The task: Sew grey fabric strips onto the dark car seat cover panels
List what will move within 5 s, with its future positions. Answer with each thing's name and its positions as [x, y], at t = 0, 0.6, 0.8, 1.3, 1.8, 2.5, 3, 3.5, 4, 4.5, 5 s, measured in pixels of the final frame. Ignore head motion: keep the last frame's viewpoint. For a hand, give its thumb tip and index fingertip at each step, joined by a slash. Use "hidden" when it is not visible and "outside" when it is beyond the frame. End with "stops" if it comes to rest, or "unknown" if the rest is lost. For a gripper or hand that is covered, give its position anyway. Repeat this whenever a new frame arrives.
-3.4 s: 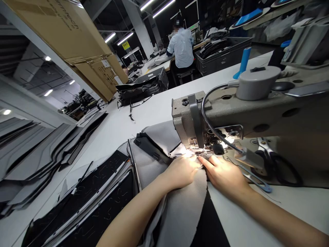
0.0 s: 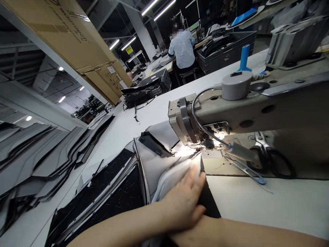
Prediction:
grey and black quilted seat cover: [141, 187] [142, 183] [142, 181] [144, 178] [142, 177] [143, 178] [144, 178] [144, 176] stops
black fabric strip: [207, 204] [193, 221] [188, 218] [190, 216] [192, 216] [191, 216] [192, 218] [193, 218] [192, 216] [196, 210] [200, 213]
left hand: [197, 208]/[201, 173] [188, 178]/[196, 169] [191, 175]/[197, 161] [191, 176]/[196, 157] [190, 178]/[197, 158] [190, 173]/[197, 161] [189, 176]/[198, 157] [192, 177]/[199, 159] [186, 171]/[197, 157] [187, 166]/[197, 155] [190, 175]/[196, 159]
right hand: outside/[165, 229] [207, 221]/[186, 201] [194, 196]/[188, 193] [201, 198]/[191, 186] [202, 196]/[192, 188] [200, 197]/[191, 188] [201, 194]/[191, 189] [201, 198]/[189, 193] [201, 196]/[191, 191] [202, 193]/[191, 186] [207, 198]/[191, 188]

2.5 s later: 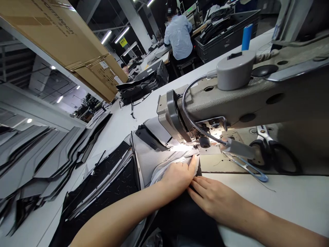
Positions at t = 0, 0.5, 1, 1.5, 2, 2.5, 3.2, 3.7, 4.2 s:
grey and black quilted seat cover: [138, 180] [138, 179] [138, 178] [137, 177] [137, 175] [137, 176] [137, 173] [140, 173] [140, 171]
black fabric strip: [188, 216] [189, 218] [190, 218] [189, 215] [193, 209] [197, 213] [196, 210] [197, 213] [180, 227]
left hand: [187, 171]/[195, 158] [186, 175]/[195, 154] [188, 176]/[196, 156] [182, 170]/[194, 154] [184, 165]/[194, 152] [187, 174]/[193, 157] [188, 172]/[195, 154] [185, 176]/[194, 154] [192, 179]/[199, 155]
right hand: [197, 196]/[187, 188] [197, 194]/[187, 189] [198, 198]/[186, 192] [199, 196]/[188, 190] [199, 192]/[187, 185] [205, 198]/[187, 188] [215, 221]/[186, 202] [207, 226]/[182, 203] [175, 207]/[168, 197]

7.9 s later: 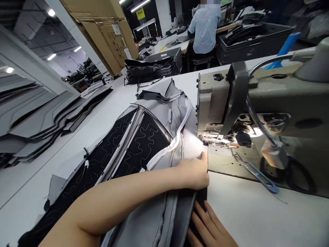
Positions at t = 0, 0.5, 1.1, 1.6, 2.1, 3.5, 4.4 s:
grey and black quilted seat cover: [141, 165] [139, 172] [134, 165] [137, 162] [140, 154] [146, 135] [147, 121]
black fabric strip: [198, 213] hidden hidden hidden [187, 225] [195, 179] hidden
left hand: [206, 175]/[205, 151] outside/[225, 241] [171, 218]/[186, 212] [178, 215]/[194, 203] [177, 197]/[192, 175] [195, 166]/[204, 163] [196, 140]/[203, 143]
right hand: [190, 232]/[185, 228] [211, 239]/[198, 221] outside/[186, 240] [208, 235]/[195, 221] [213, 230]/[195, 219] [206, 198]/[198, 185] [206, 176]/[200, 165]

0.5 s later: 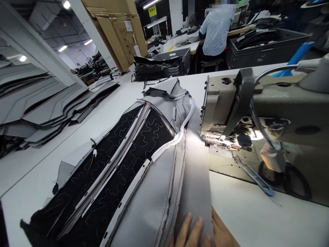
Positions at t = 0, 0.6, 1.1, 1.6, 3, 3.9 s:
grey and black quilted seat cover: [141, 165] [137, 158] [140, 155] [144, 148] [150, 131] [152, 117]
black fabric strip: hidden hidden hidden [184, 215] [194, 175] hidden
left hand: outside/[218, 233] [169, 209]/[183, 206] [175, 207]/[191, 197] [176, 190]/[192, 172] [195, 163]/[204, 161] [198, 139]/[205, 143]
right hand: [205, 231]/[193, 215] [196, 236]/[182, 229] [203, 228]/[191, 214] [208, 221]/[192, 211] [204, 193]/[197, 180] [205, 173]/[200, 163]

